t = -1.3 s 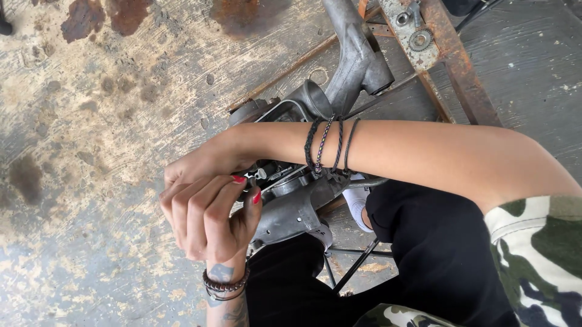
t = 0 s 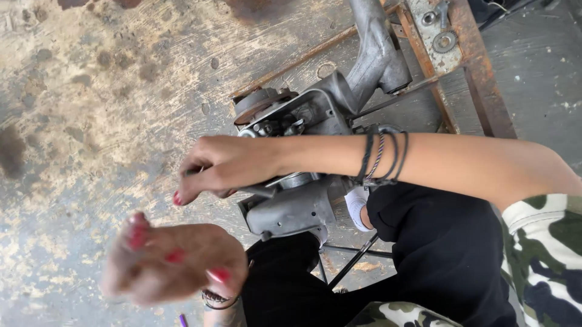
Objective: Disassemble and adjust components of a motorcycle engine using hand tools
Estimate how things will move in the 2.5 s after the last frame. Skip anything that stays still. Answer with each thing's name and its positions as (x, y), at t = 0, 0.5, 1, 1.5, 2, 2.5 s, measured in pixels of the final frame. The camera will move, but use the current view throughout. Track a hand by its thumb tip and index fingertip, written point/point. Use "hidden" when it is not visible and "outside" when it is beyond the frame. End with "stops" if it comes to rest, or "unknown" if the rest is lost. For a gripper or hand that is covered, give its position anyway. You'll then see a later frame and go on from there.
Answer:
dark metal T-handle wrench: (244, 186) (216, 164) (223, 154) (227, 151) (232, 153) (176, 147)
left hand: (215, 268)/(171, 245) (275, 190)/(254, 166) (290, 179)/(259, 154) (282, 179)/(243, 133) (276, 184)/(244, 144) (175, 194)/(179, 183)
right hand: (178, 202)/(193, 209) (191, 192)/(218, 200) (180, 178)/(209, 197) (180, 168)/(206, 191) (175, 135)/(187, 160) (107, 193)/(83, 122)

